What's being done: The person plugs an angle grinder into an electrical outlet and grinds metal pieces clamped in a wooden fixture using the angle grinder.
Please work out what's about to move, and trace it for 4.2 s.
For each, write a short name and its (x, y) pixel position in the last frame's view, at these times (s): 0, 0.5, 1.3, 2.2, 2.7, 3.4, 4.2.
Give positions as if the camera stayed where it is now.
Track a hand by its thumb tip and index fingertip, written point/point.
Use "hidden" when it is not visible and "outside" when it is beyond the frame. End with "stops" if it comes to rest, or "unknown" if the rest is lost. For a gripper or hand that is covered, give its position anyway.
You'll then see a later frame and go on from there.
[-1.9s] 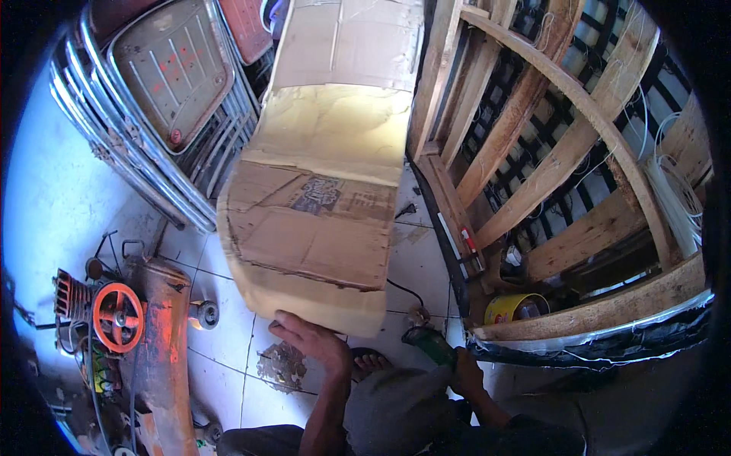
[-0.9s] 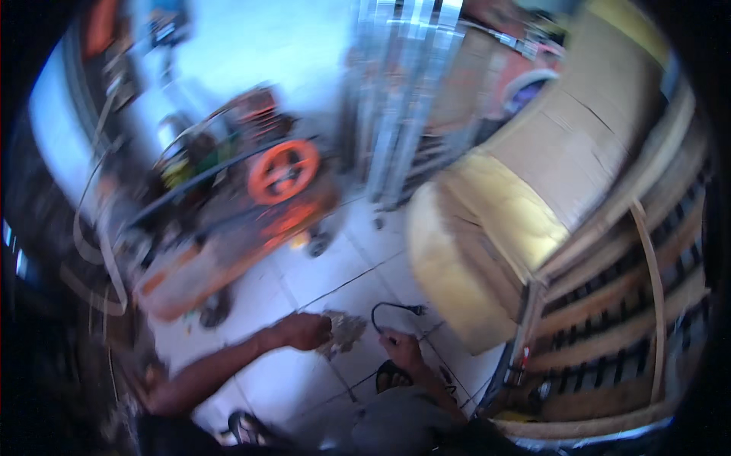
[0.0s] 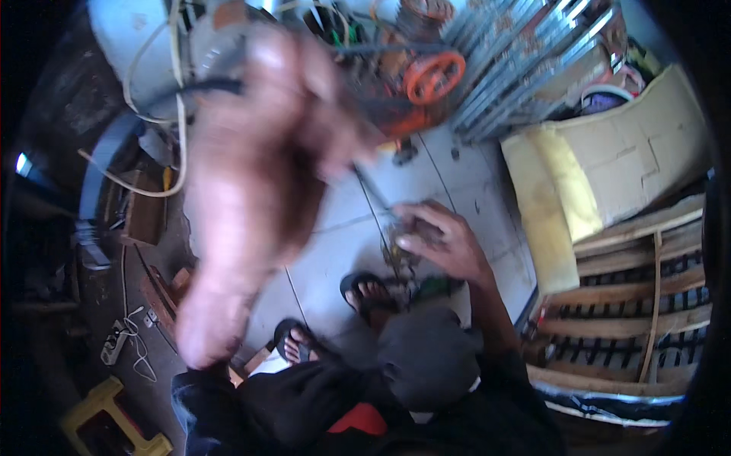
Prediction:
green angle grinder with black cord: (432, 288) (432, 288) (408, 208) (435, 203) (432, 197) (419, 198) (419, 198)
left hand: (273, 57)/(320, 93) (145, 108)/(170, 121) (394, 262)/(391, 270) (215, 306)/(211, 302) (222, 243)/(249, 242) (375, 259)/(379, 246) (369, 356)/(374, 331)
right hand: (405, 240)/(401, 208) (417, 279)/(401, 258) (394, 239)/(414, 214) (440, 191)/(432, 194) (424, 197)/(446, 183) (452, 108)/(417, 116) outside

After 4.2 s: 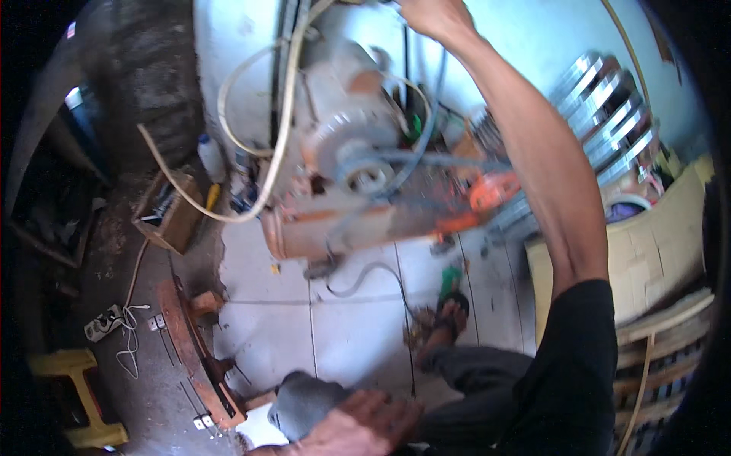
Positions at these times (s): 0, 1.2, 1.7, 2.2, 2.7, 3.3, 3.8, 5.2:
green angle grinder with black cord: (450, 285) (450, 285) (450, 285) (450, 285) (450, 285) (450, 285) (413, 301) (209, 289)
right hand: outside outside outside (542, 67)/(548, 37) (484, 280)/(485, 281) (446, 310)/(448, 304) (417, 334)/(423, 294) (177, 306)/(158, 300)

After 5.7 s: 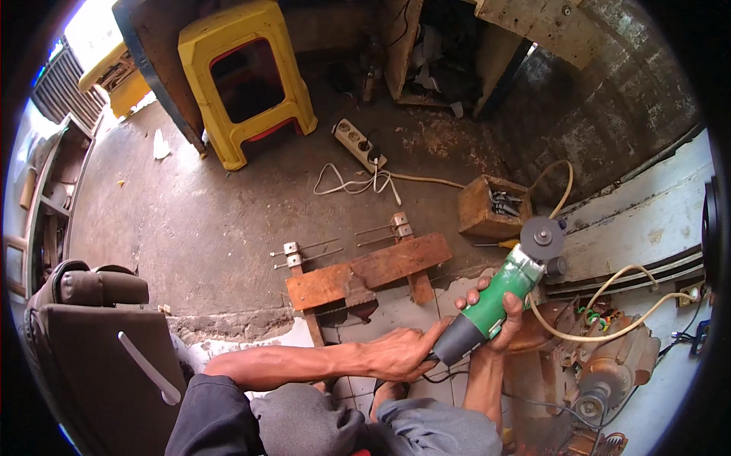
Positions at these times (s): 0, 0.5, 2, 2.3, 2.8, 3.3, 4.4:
green angle grinder with black cord: (499, 302) (515, 324) (495, 341) (507, 349) (482, 363) (490, 360) (451, 198)
wooden fixture with vise and clamped saw blade: (368, 271) (368, 271) (372, 273) (348, 235) (350, 186) (339, 192) (366, 222)
left hand: (432, 365)/(446, 313) (360, 204)/(337, 186) (333, 337)/(307, 309) (259, 235)/(254, 220) (287, 126)/(283, 115) (312, 114)/(298, 110) (346, 142)/(336, 134)
right hand: (513, 299)/(497, 272) (520, 320)/(511, 302) (496, 340)/(494, 307) (503, 348)/(505, 322) (470, 363)/(474, 353) (479, 367)/(481, 352) (443, 191)/(444, 197)

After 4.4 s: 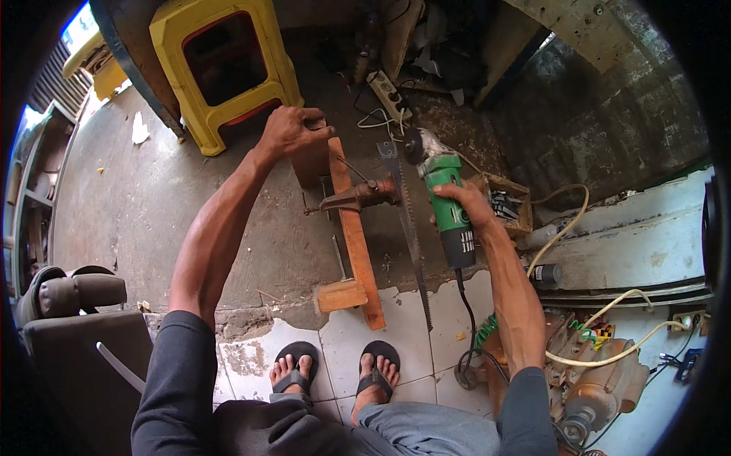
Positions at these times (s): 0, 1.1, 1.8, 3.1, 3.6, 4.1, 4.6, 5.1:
green angle grinder with black cord: (445, 196) (440, 195) (440, 199) (440, 190) (442, 192) (440, 190) (447, 193) (460, 212)
right hand: (437, 189)/(437, 193) (429, 187)/(431, 193) (431, 189)/(430, 193) (434, 187)/(427, 194) (433, 189)/(427, 193) (437, 190)/(428, 191) (437, 195)/(436, 201) (453, 205)/(454, 207)

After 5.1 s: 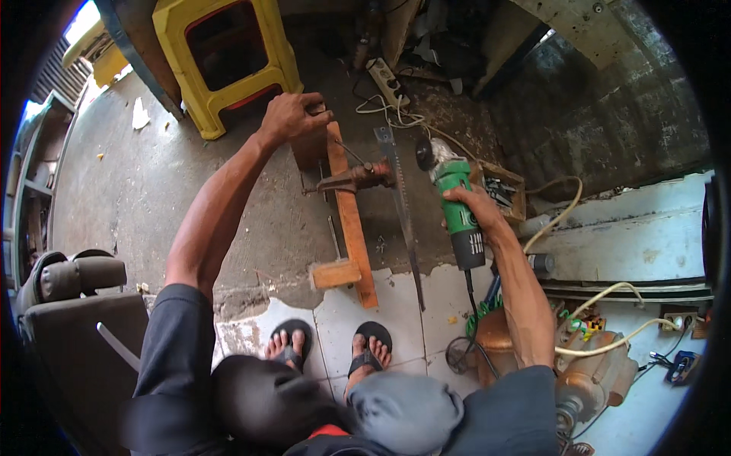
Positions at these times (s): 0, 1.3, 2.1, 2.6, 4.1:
green angle grinder with black cord: (456, 199) (445, 189) stops
left hand: (332, 114)/(321, 103) (340, 117)/(331, 111) stops
right hand: (449, 192)/(450, 195) (437, 185)/(440, 192) stops

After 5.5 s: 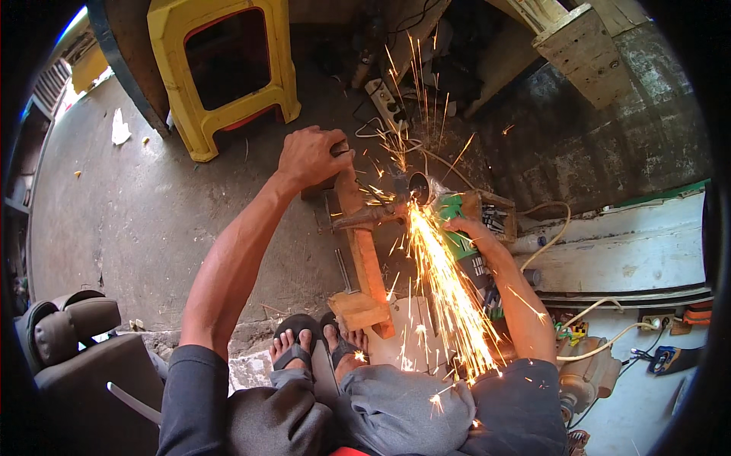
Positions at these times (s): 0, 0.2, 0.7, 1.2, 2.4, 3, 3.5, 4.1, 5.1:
right hand: (446, 223)/(442, 230) (448, 223)/(444, 230) (446, 226)/(441, 230) (446, 227)/(441, 232) (450, 232)/(445, 237) (449, 231)/(445, 238) (452, 235)/(447, 241) (449, 236)/(443, 241) (451, 242)/(447, 247)

